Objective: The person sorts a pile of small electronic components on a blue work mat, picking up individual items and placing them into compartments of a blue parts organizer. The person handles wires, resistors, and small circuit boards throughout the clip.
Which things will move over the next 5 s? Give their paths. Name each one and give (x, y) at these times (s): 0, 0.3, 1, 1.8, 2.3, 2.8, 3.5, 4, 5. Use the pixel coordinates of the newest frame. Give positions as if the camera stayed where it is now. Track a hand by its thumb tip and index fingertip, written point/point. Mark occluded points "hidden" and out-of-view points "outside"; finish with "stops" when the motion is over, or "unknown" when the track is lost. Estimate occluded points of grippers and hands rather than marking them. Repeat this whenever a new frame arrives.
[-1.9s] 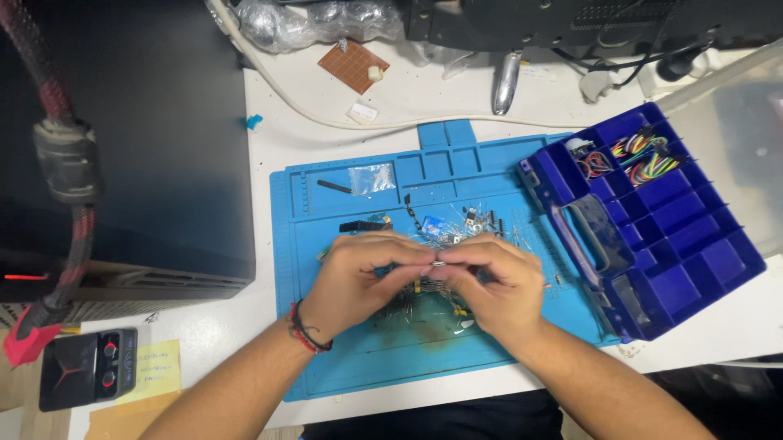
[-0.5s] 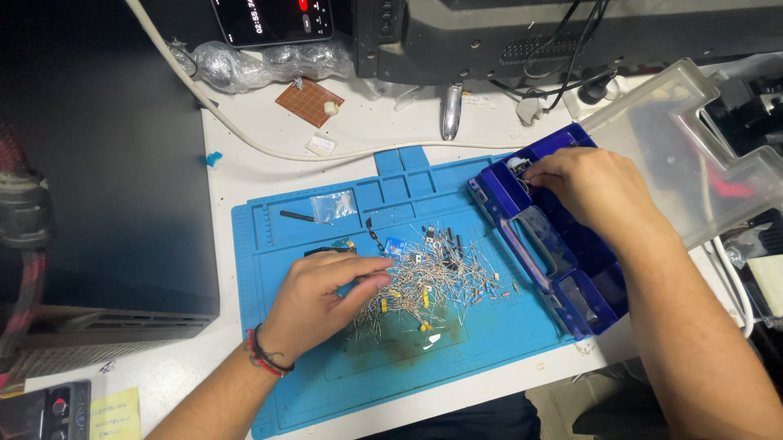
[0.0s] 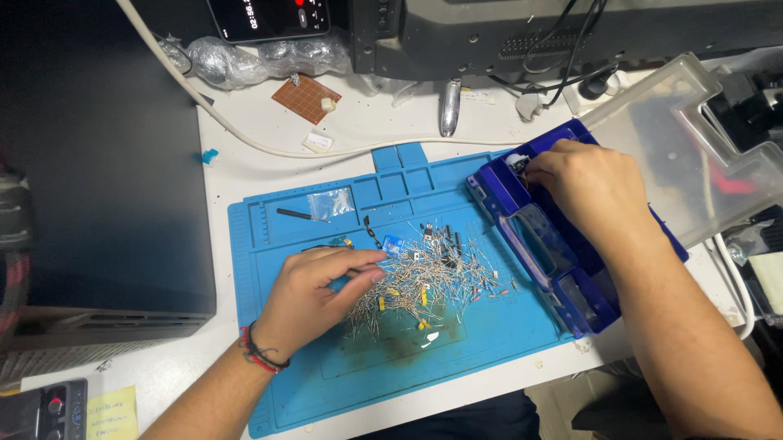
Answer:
small blue plastic packet: (393, 244) (393, 244) (393, 244) (393, 244) (390, 240) (381, 233) (393, 252) (557, 191) (537, 198)
left hand: (380, 278)/(384, 260) (377, 275)/(381, 258) (370, 268)/(375, 250) (289, 236)/(308, 233) (313, 240)/(326, 249) (365, 253)/(366, 230) (373, 263)/(384, 253) (370, 262)/(372, 248) (361, 257)/(366, 243)
right hand: (538, 176)/(533, 178) (566, 184)/(529, 178) (563, 176)/(540, 169) (486, 214)/(494, 195) (398, 253)/(399, 248) (397, 251)/(397, 250) (416, 253)/(405, 246) (569, 191)/(566, 187) (540, 219)/(548, 208)

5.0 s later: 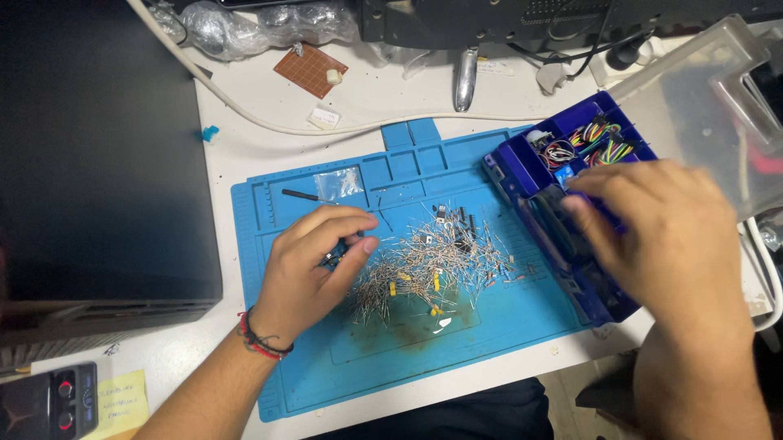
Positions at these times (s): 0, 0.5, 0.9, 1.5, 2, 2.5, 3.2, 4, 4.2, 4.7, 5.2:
black pin header strip: (332, 233) (332, 233) (335, 227) (360, 237) (351, 222) (338, 211) (329, 216) (340, 209) (347, 208) (356, 233) (353, 241)
narrow green circuit board: hidden hidden hidden (393, 245) (393, 210) (378, 225) (523, 161) (503, 157) stops
left hand: (372, 241)/(377, 227) (342, 227)/(330, 222) (338, 229)/(331, 225) (364, 237)/(362, 233) (360, 230)/(359, 220) (371, 236)/(375, 232) (370, 235)/(370, 237) (367, 235)/(377, 231) (361, 237)/(383, 226) (380, 246)/(379, 218) (376, 238)/(377, 228)
right hand: (567, 199)/(575, 187) (395, 224)/(392, 209) (390, 227)/(384, 213) (383, 244)/(371, 229) (422, 202)/(416, 202) (396, 223)/(394, 213) (537, 165)/(529, 148) (509, 178)/(518, 147) (499, 178)/(514, 138) (397, 240)/(381, 205) (390, 243)/(387, 232)

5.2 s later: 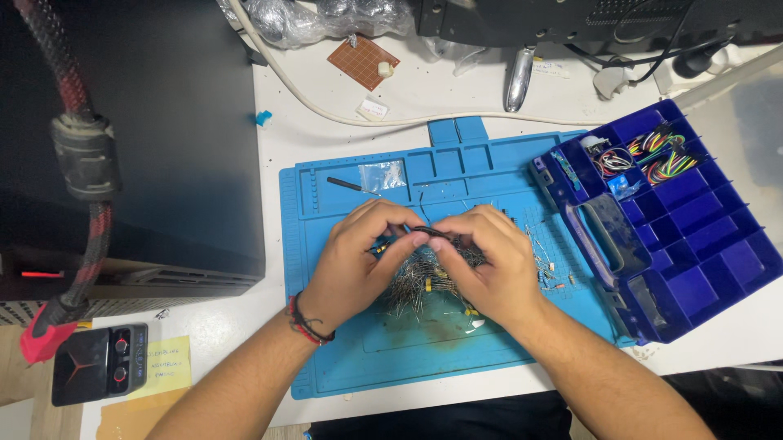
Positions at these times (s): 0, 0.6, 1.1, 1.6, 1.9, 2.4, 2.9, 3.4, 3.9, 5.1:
black pin header strip: (428, 231) (433, 232) (434, 236) (439, 237) hidden hidden hidden (570, 167) hidden hidden
left hand: (422, 233)/(425, 223) (419, 233)/(430, 227) (427, 242)/(433, 231) (427, 240)/(431, 240) (423, 237)/(429, 236) (429, 252)/(429, 227) (429, 250)/(433, 236) (427, 250)/(431, 236) (424, 248)/(428, 233) (374, 241)/(367, 244)
right hand: (433, 239)/(432, 228) (438, 235)/(436, 223) (441, 236)/(439, 229) (443, 238)/(444, 233) (440, 237)/(438, 233) (590, 176)/(592, 163) (580, 183)/(570, 175) (588, 176)/(579, 160) (608, 168)/(590, 148) (424, 237)/(416, 227)

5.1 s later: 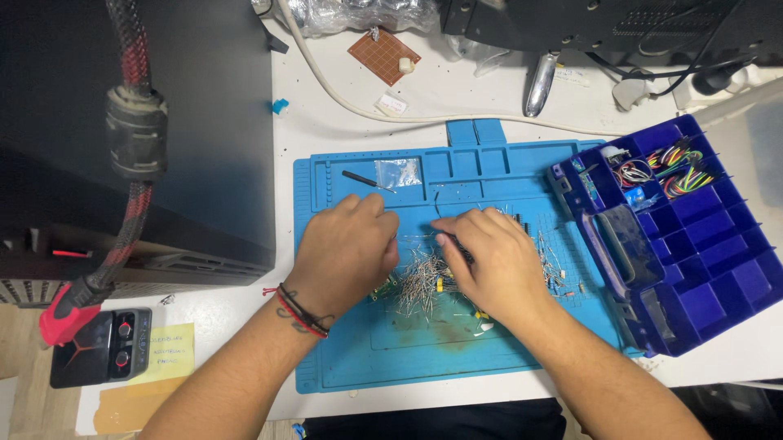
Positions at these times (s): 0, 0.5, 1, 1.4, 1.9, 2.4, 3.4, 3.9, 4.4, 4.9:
bunch of small black and yellow push buttons: hidden (423, 225) (433, 225) (426, 217) (435, 221) (440, 225) (457, 215) (462, 212) (457, 217) (443, 227)
left hand: (389, 238)/(381, 241) (420, 226)/(429, 214) (431, 233)/(438, 212) (428, 227)/(437, 197) (433, 233)/(445, 196) (424, 221)/(448, 186) (435, 227)/(448, 217) (418, 257)/(421, 244) (431, 229)/(442, 224) (430, 236)/(442, 229)
right hand: (441, 238)/(434, 227) (439, 240)/(437, 206) (450, 228)/(448, 219) (453, 225)/(451, 215) (445, 229)/(448, 220) (445, 231)/(449, 226) (457, 224)/(462, 218) (460, 221)/(467, 216) (456, 226)/(462, 220) (445, 237)/(444, 230)

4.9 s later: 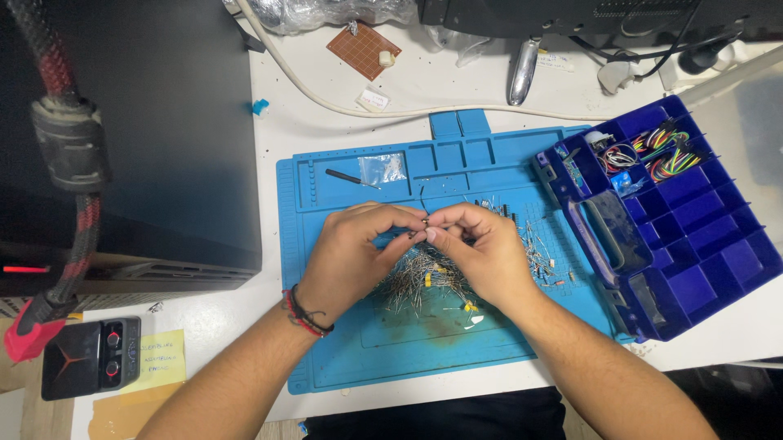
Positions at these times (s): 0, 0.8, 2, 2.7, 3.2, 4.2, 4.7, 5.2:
bunch of small black and yellow push buttons: (427, 222) (419, 227) (491, 220) (571, 171) stops
thin dark wire-like component: (423, 197) (423, 197) (423, 197) (423, 197) (423, 197) (423, 206) (423, 211) (416, 217)
left hand: (413, 233)/(425, 226) (413, 231)/(423, 217) (417, 223)/(423, 221) (421, 232)/(425, 238) (419, 229)/(424, 233) (407, 221)/(420, 200) (412, 222)/(418, 203) (406, 220)/(411, 214)
right hand: (431, 233)/(430, 225) (427, 237)/(425, 229) (506, 220)/(501, 217) (579, 172)/(592, 170) (579, 178)/(571, 167) (437, 213)/(438, 211) (438, 211)/(434, 215) (432, 219)/(421, 211)

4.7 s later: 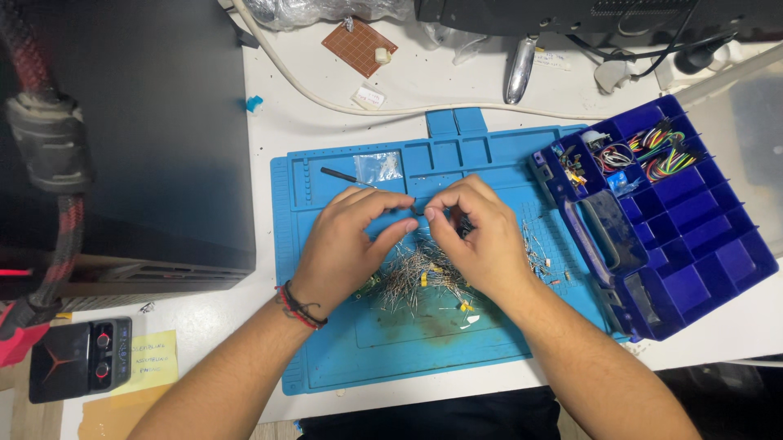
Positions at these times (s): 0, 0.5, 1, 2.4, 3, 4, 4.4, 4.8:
thin dark wire-like component: (420, 210) (412, 216) (402, 216) (418, 209) (583, 168) hidden hidden hidden
left hand: (408, 221)/(414, 202) (402, 219)/(407, 212) (385, 217)/(391, 208) (420, 240)/(419, 194) (417, 231)/(416, 205) (412, 223)/(411, 205) (413, 224)/(412, 205) (394, 208)/(391, 204)
right hand: (434, 210)/(430, 214) (428, 218)/(417, 210) (419, 228)/(421, 214) (426, 215)/(424, 206) (592, 162)/(601, 154) (450, 437)/outside (455, 437)/(443, 435) (408, 333)/(414, 274)

